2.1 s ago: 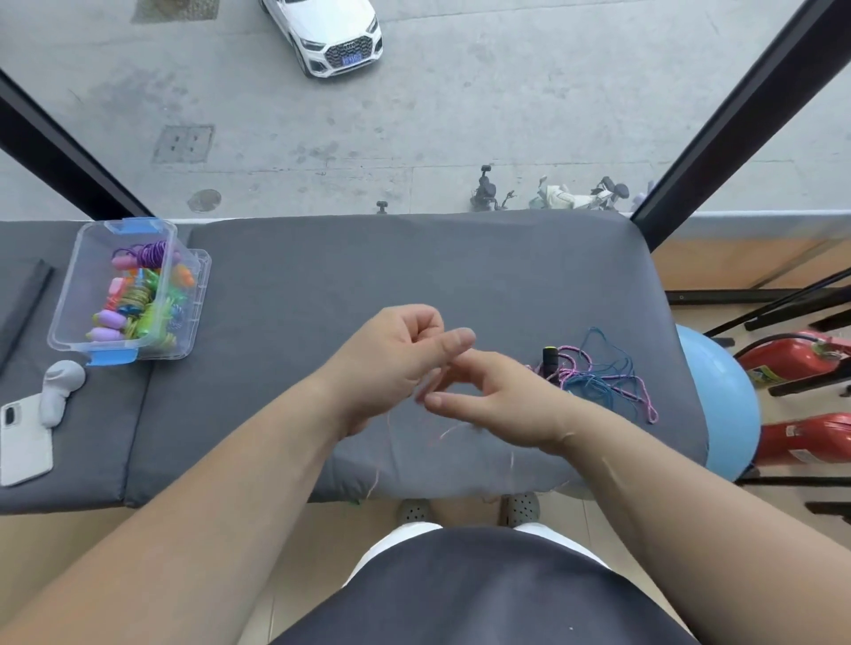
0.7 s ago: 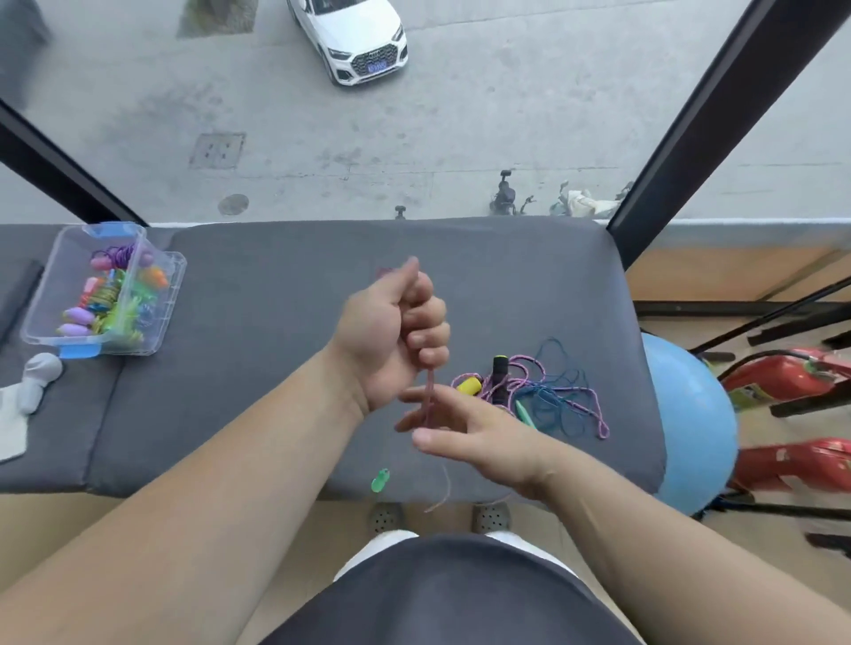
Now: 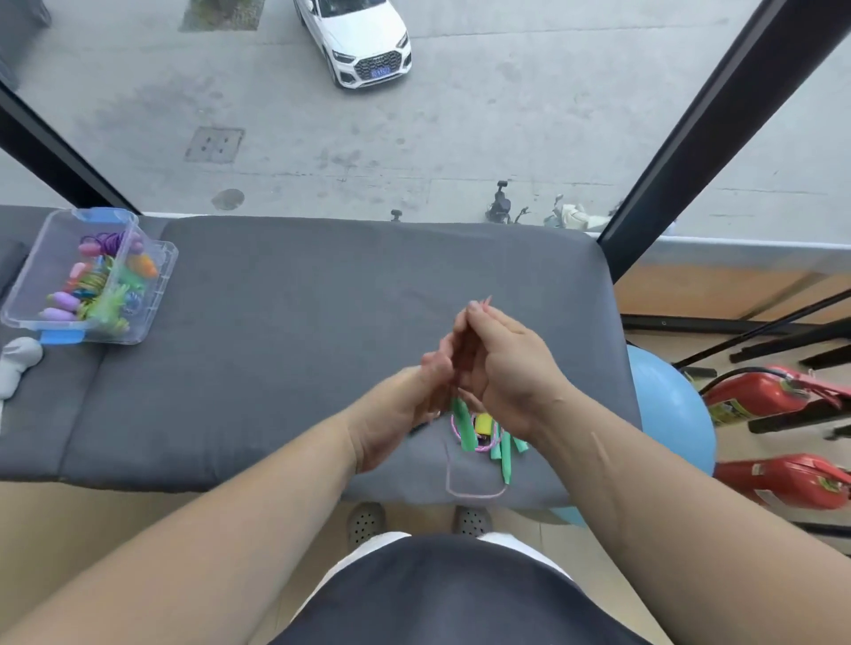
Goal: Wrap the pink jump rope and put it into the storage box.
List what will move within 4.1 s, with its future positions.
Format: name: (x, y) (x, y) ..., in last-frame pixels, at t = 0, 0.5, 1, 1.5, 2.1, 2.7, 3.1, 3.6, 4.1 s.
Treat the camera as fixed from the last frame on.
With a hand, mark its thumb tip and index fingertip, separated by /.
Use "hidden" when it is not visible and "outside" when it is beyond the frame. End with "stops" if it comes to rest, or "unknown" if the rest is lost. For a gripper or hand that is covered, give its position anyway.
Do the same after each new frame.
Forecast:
thin pink jump rope with green handles: (465, 423) (400, 417) (370, 392) (381, 449) (369, 431) (393, 403) (408, 362) (461, 395) (471, 379)
left hand: (466, 358)/(486, 382) (426, 348)/(410, 370) (318, 298)/(331, 320) (373, 428)/(397, 420) (401, 444)/(385, 432) (400, 430)/(386, 431) (424, 387)/(404, 377) (508, 359)/(493, 399) (505, 329)/(537, 341)
right hand: (466, 308)/(457, 332) (444, 333)/(422, 359) (455, 408)/(450, 437) (457, 286)/(433, 301) (477, 373)/(485, 383) (442, 376)/(471, 409) (462, 346)/(467, 392) (478, 420)/(502, 445) (481, 417)/(474, 388)

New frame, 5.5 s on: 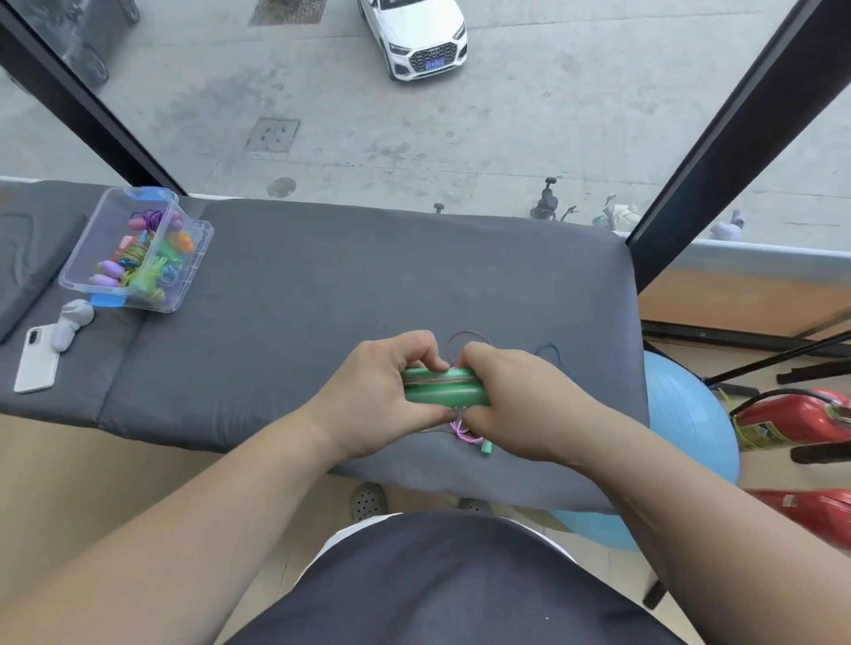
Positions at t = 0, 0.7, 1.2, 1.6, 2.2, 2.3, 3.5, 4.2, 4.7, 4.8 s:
thin pink jump rope with green handles: (443, 387) (455, 383) (452, 382) (454, 356) (453, 410) (450, 401) (445, 388) (469, 439) (440, 341) (464, 348)
left hand: (452, 412)/(436, 377) (471, 409)/(446, 376) (472, 409)/(430, 381) (462, 376)/(421, 358) (458, 440)/(429, 402) (458, 427)/(421, 393) (457, 412)/(421, 388) (471, 466)/(452, 431) (439, 350)/(410, 344) (464, 364)/(430, 356)
right hand: (459, 403)/(467, 381) (464, 379)/(446, 362) (481, 367)/(469, 358) (499, 377)/(503, 387) (481, 387)/(506, 394) (477, 381)/(506, 392) (471, 385)/(497, 397) (487, 385)/(507, 396) (478, 399)/(496, 411) (484, 393)/(504, 408)

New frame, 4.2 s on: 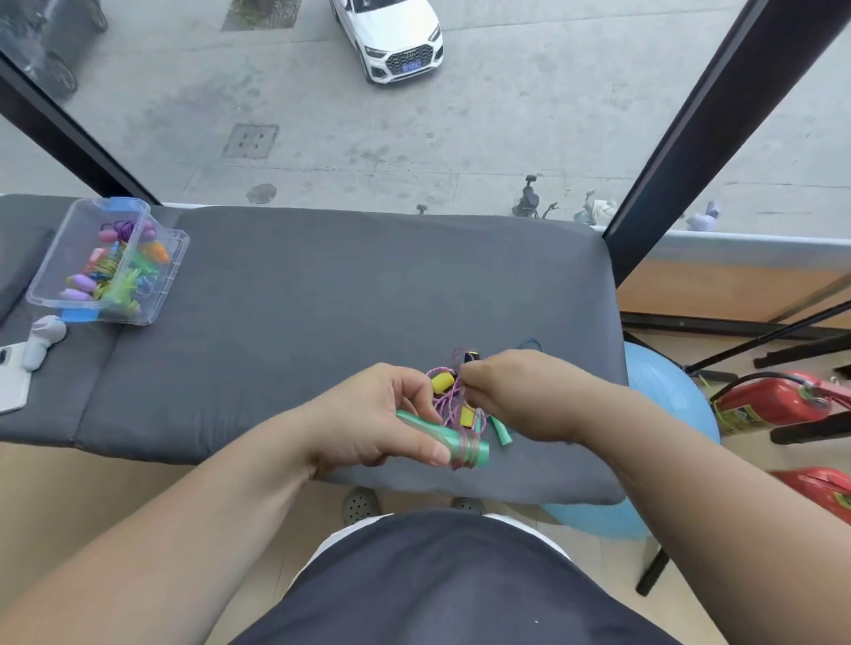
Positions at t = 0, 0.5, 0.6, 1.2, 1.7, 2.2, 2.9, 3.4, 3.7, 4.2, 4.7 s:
thin pink jump rope with green handles: (445, 439) (413, 342) (436, 348) (439, 422) (444, 376) (453, 332) (470, 431) (452, 406) (455, 414) (453, 357) (459, 372)
left hand: (448, 467)/(427, 433) (412, 352)/(382, 347) (436, 365)/(402, 358) (450, 441)/(426, 418) (445, 388)/(417, 365) (447, 340)/(433, 342) (466, 444)/(455, 421) (452, 423)/(438, 396) (457, 432)/(441, 406) (435, 362)/(428, 356) (439, 381)/(433, 373)
right hand: (463, 384)/(482, 394) (454, 398)/(472, 409) (459, 392)/(480, 406) (455, 390)/(483, 406) (470, 361)/(487, 389) (482, 379)/(480, 391) (473, 397)/(481, 401) (458, 370)/(463, 390) (461, 375)/(463, 398) (474, 376)/(473, 384) (480, 403)/(476, 408)

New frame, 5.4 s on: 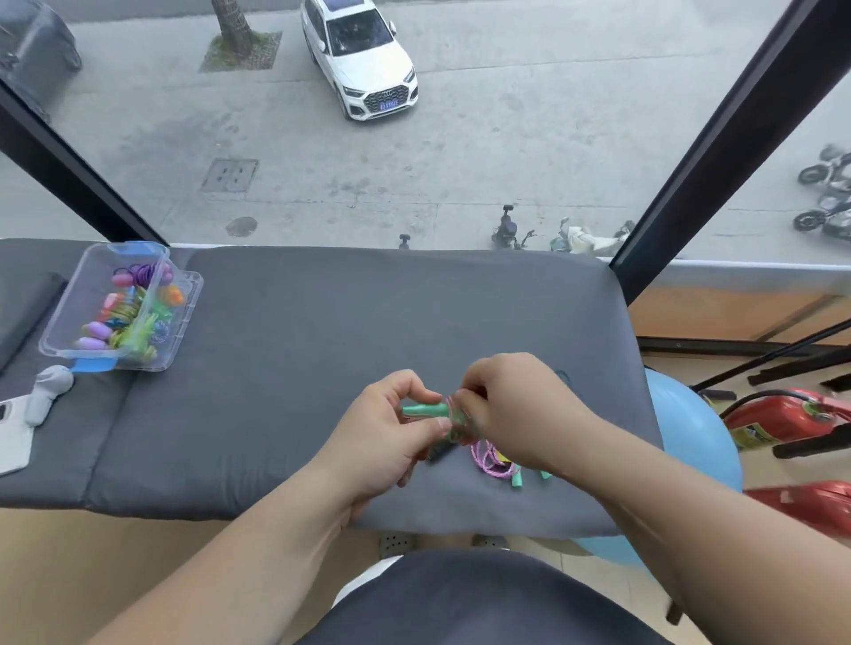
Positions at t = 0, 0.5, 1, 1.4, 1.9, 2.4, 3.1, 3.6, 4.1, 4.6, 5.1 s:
thin pink jump rope with green handles: (445, 415) (325, 335) (312, 443) (268, 382) (282, 320) (322, 439) (295, 379) (295, 371) (301, 353) (308, 359) (285, 376)
left hand: (440, 419)/(427, 411) (311, 343)/(302, 336) (294, 435)/(288, 418) (282, 378)/(262, 371) (256, 320)/(255, 332) (302, 426)/(299, 411) (305, 376)/(282, 370) (296, 356)/(293, 364) (298, 336)/(304, 335) (322, 357)/(322, 365) (306, 381)/(293, 387)
right hand: (459, 390)/(472, 412) (345, 389)/(339, 385) (318, 406)/(328, 409) (281, 363)/(278, 368) (290, 365)/(293, 367) (337, 401)/(345, 398) (307, 369)/(304, 368) (293, 384)/(292, 348) (315, 337)/(308, 335) (326, 375)/(315, 385) (312, 364)/(305, 355)

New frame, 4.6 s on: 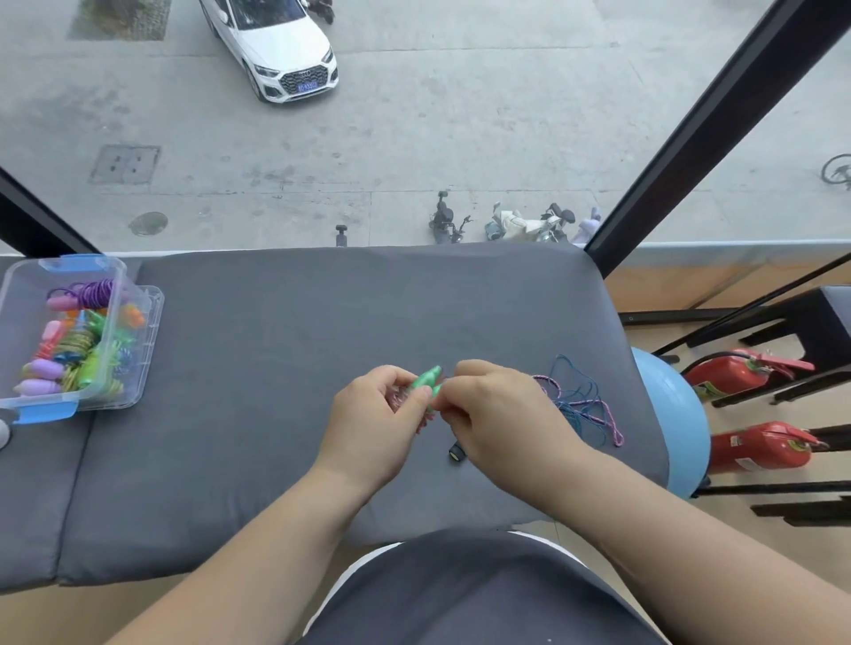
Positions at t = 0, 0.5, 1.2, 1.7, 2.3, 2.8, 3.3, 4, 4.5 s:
thin pink jump rope with green handles: (416, 391) (418, 417) (416, 424) (422, 423) (434, 421) (514, 423) (488, 435) (38, 483) outside
left hand: (425, 387)/(427, 395) (442, 419)/(427, 427) (433, 434)/(416, 424) (428, 450)/(411, 416) (450, 442)/(435, 422) (529, 416)/(522, 424) (473, 419)/(478, 437) (33, 461)/(64, 457) (1, 450)/(11, 440)
right hand: (446, 408)/(437, 420) (446, 400)/(445, 392) (440, 399)/(444, 406) (454, 396)/(461, 406) (469, 387)/(478, 405) (529, 410)/(544, 417) (492, 431)/(503, 436) (26, 464)/(72, 419) outside/(17, 401)

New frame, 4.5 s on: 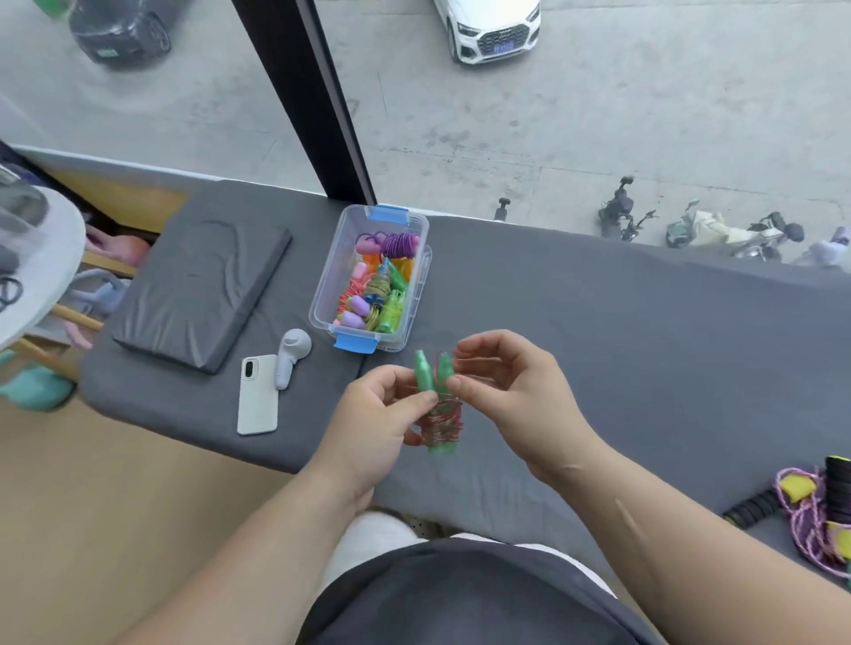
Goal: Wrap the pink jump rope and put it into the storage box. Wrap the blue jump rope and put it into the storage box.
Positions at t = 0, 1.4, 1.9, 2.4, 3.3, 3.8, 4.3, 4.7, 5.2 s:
thin pink jump rope with green handles: (437, 406) (358, 268) (345, 266) stops
blue jump rope with mint handles: outside outside outside outside outside outside (838, 511) outside outside
left hand: (429, 394)/(431, 386) (310, 283)/(324, 268) (312, 261)/(314, 244) (468, 361)/(464, 356) (816, 541)/(790, 515) outside (832, 555)/(813, 528) outside outside
right hand: (448, 385)/(462, 358) (339, 254)/(356, 250) (340, 263)/(359, 248) (494, 387)/(514, 378) outside outside (827, 551)/(841, 542) outside outside

